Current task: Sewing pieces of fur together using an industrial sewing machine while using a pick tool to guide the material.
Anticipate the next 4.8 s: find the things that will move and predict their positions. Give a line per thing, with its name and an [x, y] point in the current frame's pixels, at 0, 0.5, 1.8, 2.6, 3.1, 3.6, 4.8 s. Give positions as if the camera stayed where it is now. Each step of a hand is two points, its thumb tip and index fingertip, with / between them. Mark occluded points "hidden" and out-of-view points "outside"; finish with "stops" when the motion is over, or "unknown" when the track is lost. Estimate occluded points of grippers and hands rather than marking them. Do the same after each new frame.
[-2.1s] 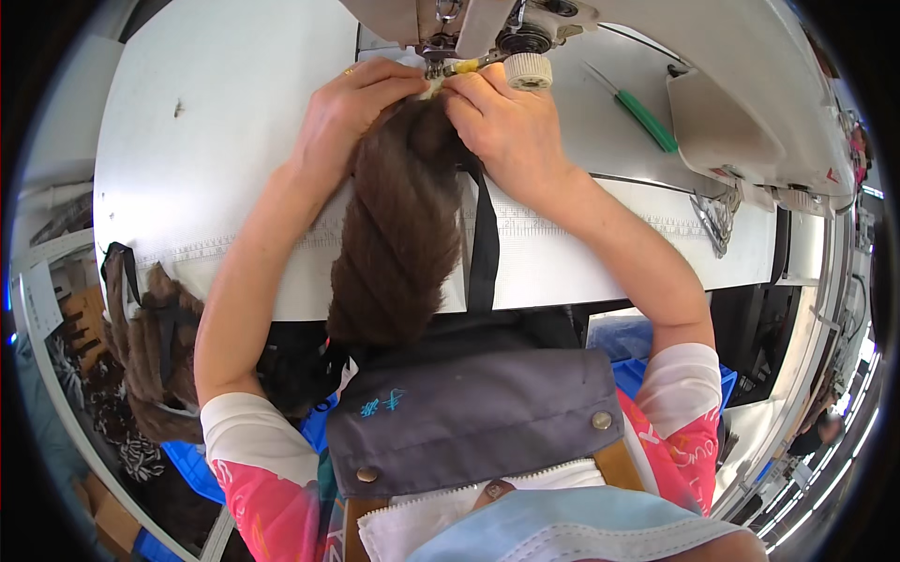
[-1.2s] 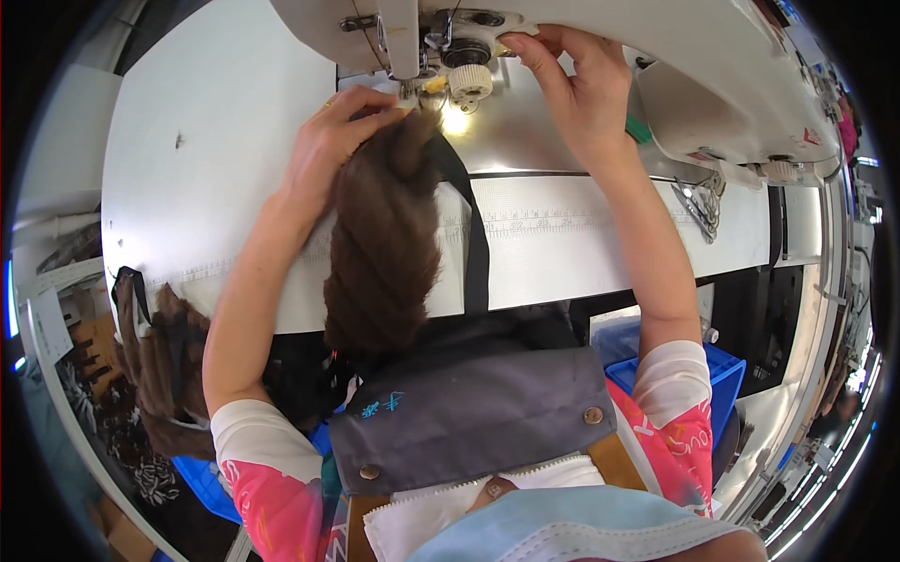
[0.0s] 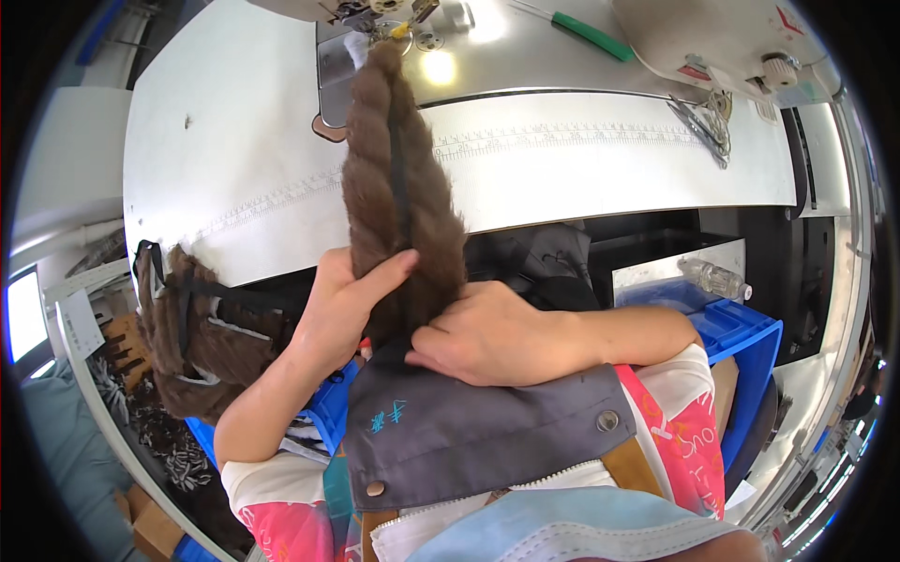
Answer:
brown fur strip with white backing and black ribbon: [401, 204] [385, 226] [398, 208] [397, 188] [398, 189] hidden [402, 177]
green-handled pick tool: [577, 30] [577, 30] [577, 30] [538, 49] [409, 112] [457, 111] [419, 142]
left hand: [411, 254]/[423, 267] [385, 296]/[406, 284] [394, 126]/[378, 86] [384, 142]/[384, 101] [385, 144]/[387, 98] unknown
right hand: [416, 351]/[455, 340] [371, 95]/[365, 111] [402, 281]/[392, 282] [555, 73]/[567, 61] [410, 143]/[421, 101] [466, 145]/[461, 95] [442, 159]/[415, 120]

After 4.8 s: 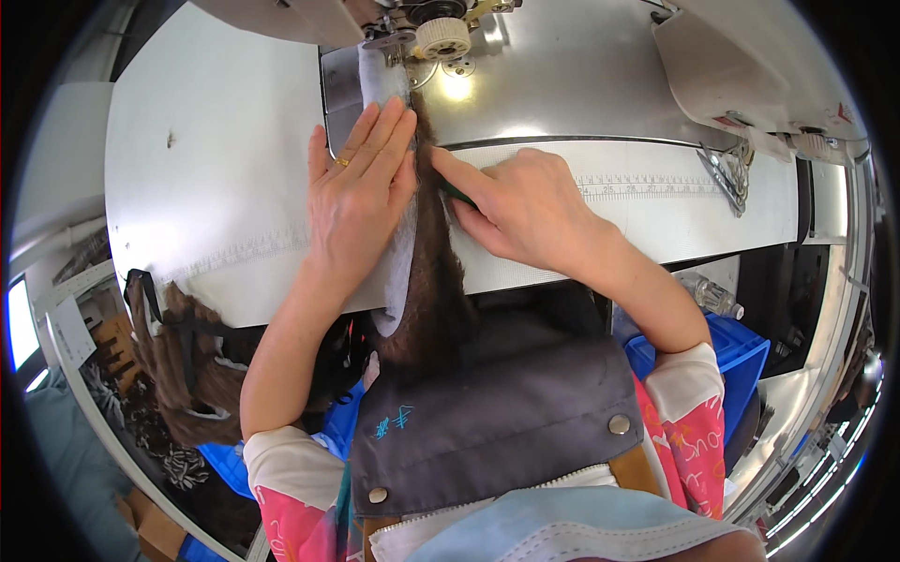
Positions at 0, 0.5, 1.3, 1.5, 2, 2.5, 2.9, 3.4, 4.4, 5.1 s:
brown fur strip with white backing and black ribbon: [422, 218] [428, 211] [420, 202] [416, 200] [400, 206] [406, 212] [417, 248] [414, 267] [408, 234] [421, 235]
green-handled pick tool: [444, 183] [450, 148] [451, 213] [453, 186] [493, 236] [522, 232] [447, 352] [515, 268] [465, 244] [512, 267]
left hand: [401, 156]/[408, 119] [411, 171]/[412, 130] [408, 174]/[412, 138] [407, 141]/[411, 109] [397, 136]/[403, 102] [413, 286]/[393, 256] [416, 300]/[421, 292] [421, 331]/[431, 328] [416, 330]/[400, 339] [412, 194]/[408, 148]
right hand: [466, 200]/[439, 155] [456, 187]/[458, 129] [475, 234]/[453, 190] [471, 204]/[450, 161] [514, 265]/[492, 215] [534, 252]/[521, 215] [450, 351]/[464, 340] [514, 275]/[517, 246] [496, 271]/[466, 225] [514, 289]/[497, 237]

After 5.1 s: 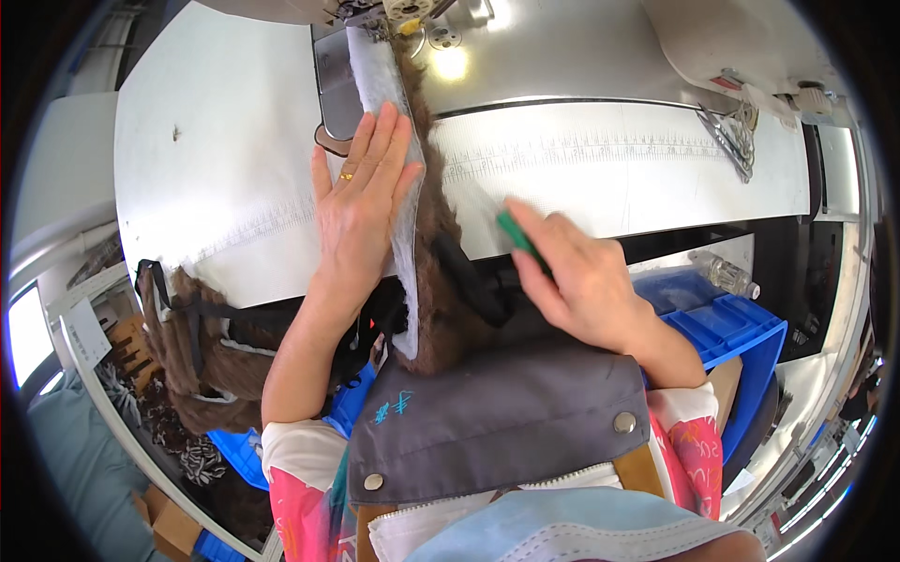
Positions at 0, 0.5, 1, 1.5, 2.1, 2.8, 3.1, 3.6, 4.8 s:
brown fur strip with white backing and black ribbon: [420, 204] [425, 202] [421, 202] [420, 201] [420, 193] [421, 194] [421, 194] hidden [423, 173]
green-handled pick tool: [510, 228] [450, 178] [475, 164] [460, 218] [427, 112] [433, 117] [445, 166] [436, 116] [452, 81]
right hand: [516, 255]/[495, 200] [458, 192]/[445, 134] [487, 200]/[478, 144] [487, 233]/[462, 187] [440, 141]/[434, 93] [447, 144]/[440, 99] [473, 174]/[457, 140] [450, 139]/[441, 93] [476, 93]/[462, 72]

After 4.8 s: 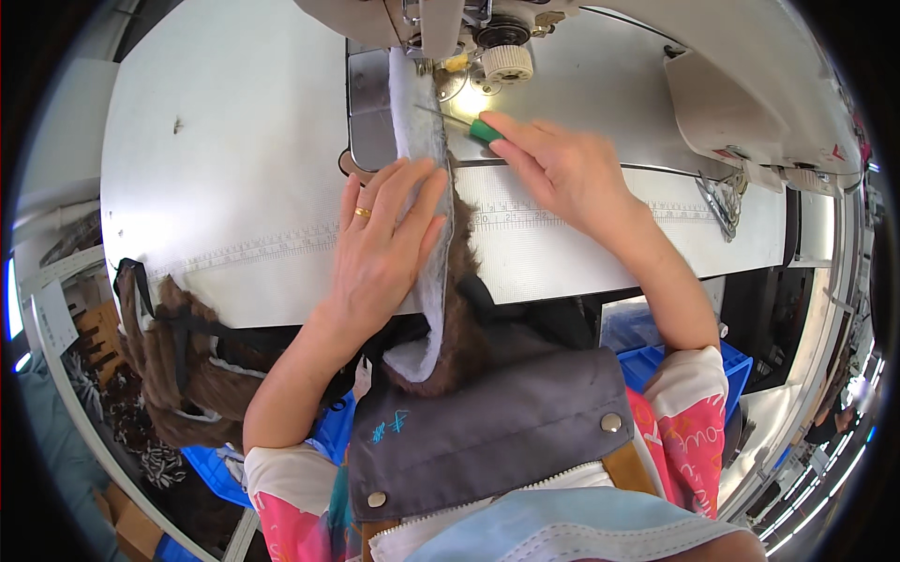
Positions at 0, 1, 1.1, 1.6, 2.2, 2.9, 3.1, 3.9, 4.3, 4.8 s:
brown fur strip with white backing and black ribbon: [442, 218] [450, 226] [453, 226] [433, 243] [419, 230] [423, 227] [440, 219] stops
green-handled pick tool: [481, 131] [493, 207] [507, 206] [477, 317] [486, 254] [478, 261] [474, 270] [458, 209] [525, 187] [485, 239]
left hand: [431, 218]/[438, 176] [396, 174]/[392, 133] [417, 269]/[405, 214] [423, 302]/[429, 304] [419, 310]/[427, 310] [399, 198]/[399, 166] [440, 216]/[442, 177] [434, 222]/[439, 177] stops
right hand: [502, 147]/[492, 123] [491, 223]/[504, 202] [496, 242]/[507, 232] [466, 346]/[465, 339] [506, 274]/[501, 247] [505, 288]/[487, 249] [506, 300]/[484, 253] [469, 226]/[458, 173] [530, 221]/[530, 166] [507, 255]/[480, 209]

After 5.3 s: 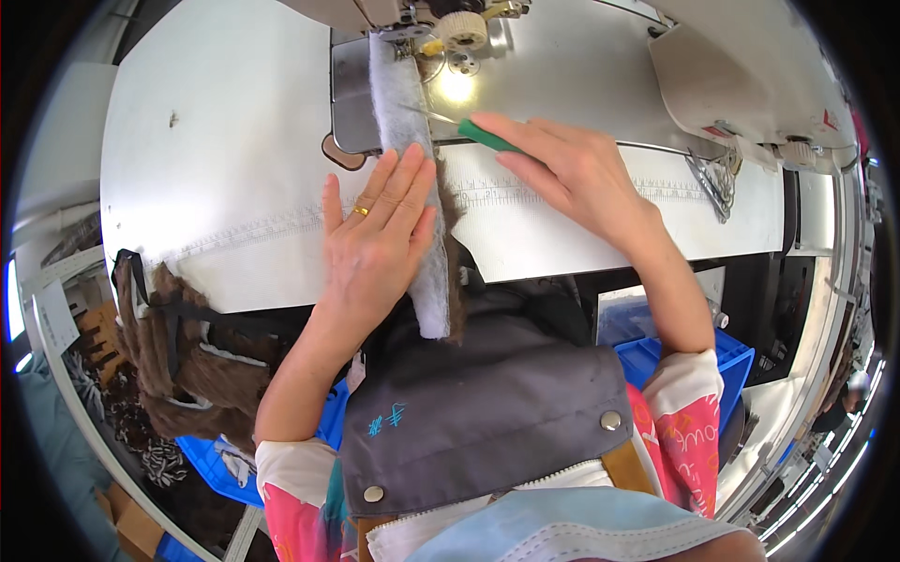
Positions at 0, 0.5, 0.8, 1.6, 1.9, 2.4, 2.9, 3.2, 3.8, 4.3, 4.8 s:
brown fur strip with white backing and black ribbon: [426, 183] [419, 154] [422, 147] [411, 154] stops
green-handled pick tool: [472, 131] [480, 100] [478, 109] [401, 315] [407, 321] [491, 169] [442, 188] [492, 179] [450, 204] [460, 242] [458, 250]
left hand: [420, 209]/[425, 164] [413, 170]/[422, 127] [411, 141]/[418, 99] [396, 171]/[407, 129] [406, 184]/[411, 149] [407, 196]/[411, 165] [409, 197]/[416, 165] [406, 196]/[413, 168] [408, 210]/[423, 182] [416, 219]/[424, 197] [413, 220]/[419, 199]
right hand: [514, 159]/[488, 118] [509, 118]/[487, 88] [512, 127]/[491, 97] [436, 294]/[430, 280] [430, 299]/[431, 282] [519, 212]/[523, 163] [476, 229]/[459, 180] [509, 225]/[508, 174] [484, 250]/[467, 201] [491, 289]/[478, 239] [468, 298]/[472, 242]

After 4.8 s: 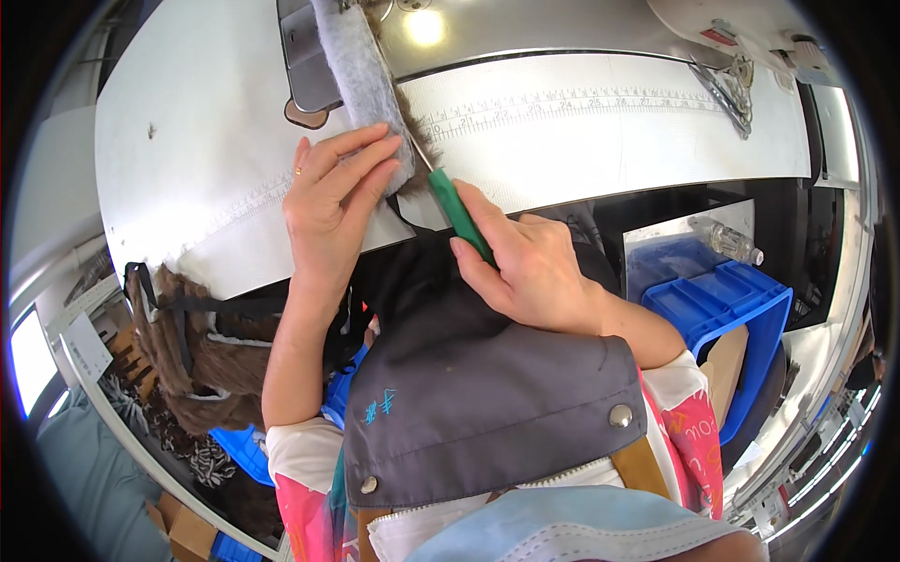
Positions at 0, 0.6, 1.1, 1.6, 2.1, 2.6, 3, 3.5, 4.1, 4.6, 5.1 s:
brown fur strip with white backing and black ribbon: [371, 96] [368, 94] [372, 91] [373, 87] [359, 61] [349, 40] [351, 35] [346, 28] [347, 37] [345, 49] [364, 58]
green-handled pick tool: [443, 190] [458, 155] [440, 194] [459, 83] [449, 31] [477, 71] [419, 115] [572, 44] [583, 35] [622, 22] [611, 20]
left hand: [390, 166]/[392, 143] [389, 172]/[397, 152] [392, 172]/[400, 150] [401, 189]/[407, 161] [383, 141]/[387, 114] [368, 94]/[373, 68] [365, 90]/[371, 66] [354, 77]/[365, 50] [335, 27]/[328, 23] [337, 39]/[330, 27] outside
right hand: [464, 243]/[456, 178] [482, 210]/[475, 149] [495, 236]/[466, 186] [502, 98]/[470, 59] [490, 39]/[467, 18] [509, 103]/[487, 61] [449, 148]/[428, 99] [586, 76]/[583, 38] [594, 63]/[593, 27] [629, 51]/[630, 18] [630, 48]/[627, 15]

